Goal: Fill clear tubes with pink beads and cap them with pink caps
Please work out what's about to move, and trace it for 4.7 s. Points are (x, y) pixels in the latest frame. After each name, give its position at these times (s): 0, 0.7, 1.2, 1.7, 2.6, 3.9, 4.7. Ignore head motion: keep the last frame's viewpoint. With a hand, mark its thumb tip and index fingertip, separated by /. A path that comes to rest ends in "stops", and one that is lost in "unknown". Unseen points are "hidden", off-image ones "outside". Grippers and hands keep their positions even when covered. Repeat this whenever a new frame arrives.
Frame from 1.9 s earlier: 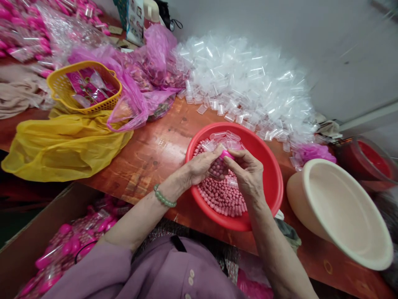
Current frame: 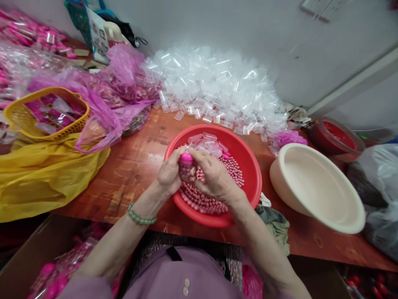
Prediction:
clear tube of pink beads: hidden (219, 180) (219, 180) (215, 181) (202, 175) (202, 169) (198, 166)
right hand: (194, 172)/(188, 149) (228, 164)/(231, 165) (234, 161)/(238, 157) (219, 185)/(219, 181) (212, 186)/(208, 184) (211, 177)/(208, 175) (207, 196)/(204, 201)

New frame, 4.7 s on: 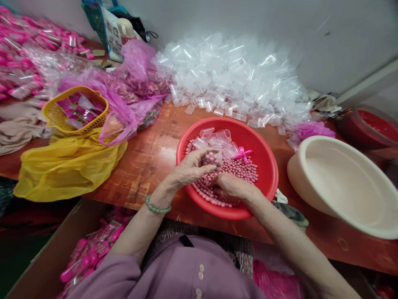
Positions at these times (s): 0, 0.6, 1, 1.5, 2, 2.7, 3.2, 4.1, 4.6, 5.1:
pink cap: (242, 154) (242, 154) (241, 154) (243, 157) (214, 154) (226, 146) (216, 159) (225, 154) (215, 158) (212, 159)
left hand: (218, 168)/(220, 151) (217, 166)/(217, 162) (220, 166)/(216, 164) (215, 164)/(215, 160) (219, 168)/(220, 158) (222, 165)/(225, 157) (222, 169)/(218, 168) (222, 168)/(221, 163) (221, 165)/(224, 168) (222, 168)/(216, 168)
right hand: (218, 190)/(216, 195) (230, 175)/(230, 179) (245, 155)/(246, 152) (248, 160)/(249, 159) (221, 157)/(218, 150) (232, 143)/(230, 143) (221, 156)/(221, 159) (227, 151)/(229, 153) (218, 154)/(221, 156) (216, 156)/(217, 157)

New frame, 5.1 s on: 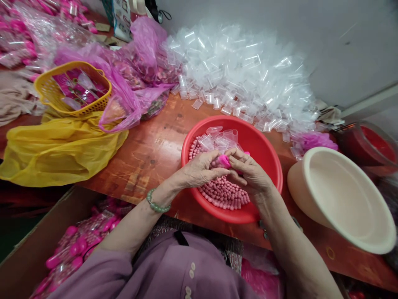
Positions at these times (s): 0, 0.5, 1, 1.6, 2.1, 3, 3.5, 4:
clear tube of pink beads: (218, 167) (216, 170) (215, 167) (214, 163) (214, 166) (213, 173) (134, 213) hidden
pink cap: (224, 160) (216, 160) (223, 158) (220, 151) (218, 154) (215, 159) (143, 201) hidden
left hand: (232, 171)/(225, 169) (232, 162)/(215, 169) (225, 142)/(221, 166) (224, 141)/(230, 163) (220, 140)/(229, 158) (214, 146)/(216, 159) (154, 184)/(160, 188) (103, 219)/(98, 225)
right hand: (228, 157)/(227, 158) (222, 159)/(221, 159) (232, 159)/(233, 149) (207, 166)/(221, 137) (208, 168)/(214, 142) (210, 174)/(209, 150) (249, 160)/(250, 155) (215, 159)/(223, 151)

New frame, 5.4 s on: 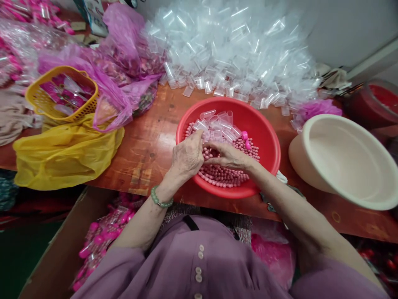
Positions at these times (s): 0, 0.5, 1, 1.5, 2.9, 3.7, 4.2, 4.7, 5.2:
clear tube of pink beads: (206, 149) (209, 141) (225, 148) (218, 143) (219, 139) (215, 143) (215, 143) (212, 139) (215, 143)
pink cap: (245, 136) (245, 136) (245, 136) hidden (244, 136) (225, 150) (232, 154) (226, 143) (233, 132)
left hand: (199, 141)/(203, 132) (200, 141)/(205, 134) (228, 155)/(234, 152) (225, 149)/(220, 149) (225, 151)/(224, 135) (228, 150)/(225, 144) (228, 149)/(224, 147) (227, 144)/(220, 144) (227, 149)/(224, 147)
right hand: (203, 161)/(199, 152) (216, 155)/(212, 141) (227, 159)/(216, 145) (223, 152)/(219, 134) (251, 140)/(248, 134) (226, 152)/(228, 158) (227, 162)/(225, 152) (226, 145)/(222, 135) (231, 129)/(234, 126)

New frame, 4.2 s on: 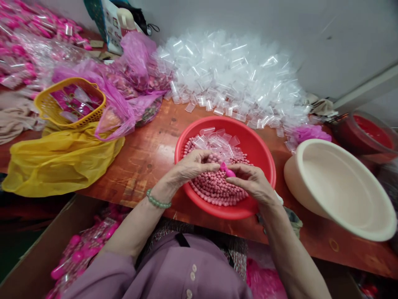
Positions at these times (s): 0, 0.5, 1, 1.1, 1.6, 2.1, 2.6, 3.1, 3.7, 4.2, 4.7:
pink cap: (229, 173) (224, 162) (230, 152) (228, 152) (224, 157) (219, 146) (213, 148) (214, 149) (211, 152) (210, 151) (209, 146)
left hand: (225, 168)/(222, 165) (224, 164)/(218, 162) (225, 169)/(221, 166) (225, 171)/(222, 165) (224, 169)/(219, 166) (220, 170)/(219, 160) (220, 159)/(215, 163) (222, 161)/(215, 164) (224, 169)/(218, 165) (218, 161)/(209, 163) (224, 156)/(215, 157)
right hand: (224, 180)/(222, 170) (223, 163)/(220, 154) (229, 149)/(232, 146) (226, 147)/(228, 149) (225, 152)/(225, 154) (219, 145)/(221, 140) (216, 146)/(216, 146) (218, 149)/(217, 149) (214, 150)/(217, 153) (210, 150)/(212, 154) (204, 166)/(209, 141)

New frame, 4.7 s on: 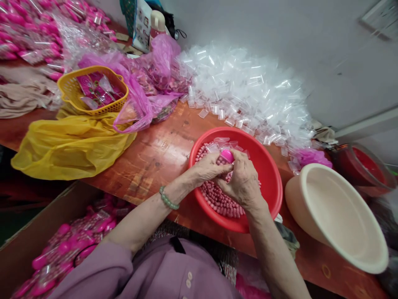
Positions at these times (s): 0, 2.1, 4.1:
left hand: (241, 168)/(230, 167) (134, 202)/(148, 193) (210, 185)/(211, 187)
right hand: (216, 174)/(226, 150) (228, 170)/(221, 160) (231, 192)/(225, 189)

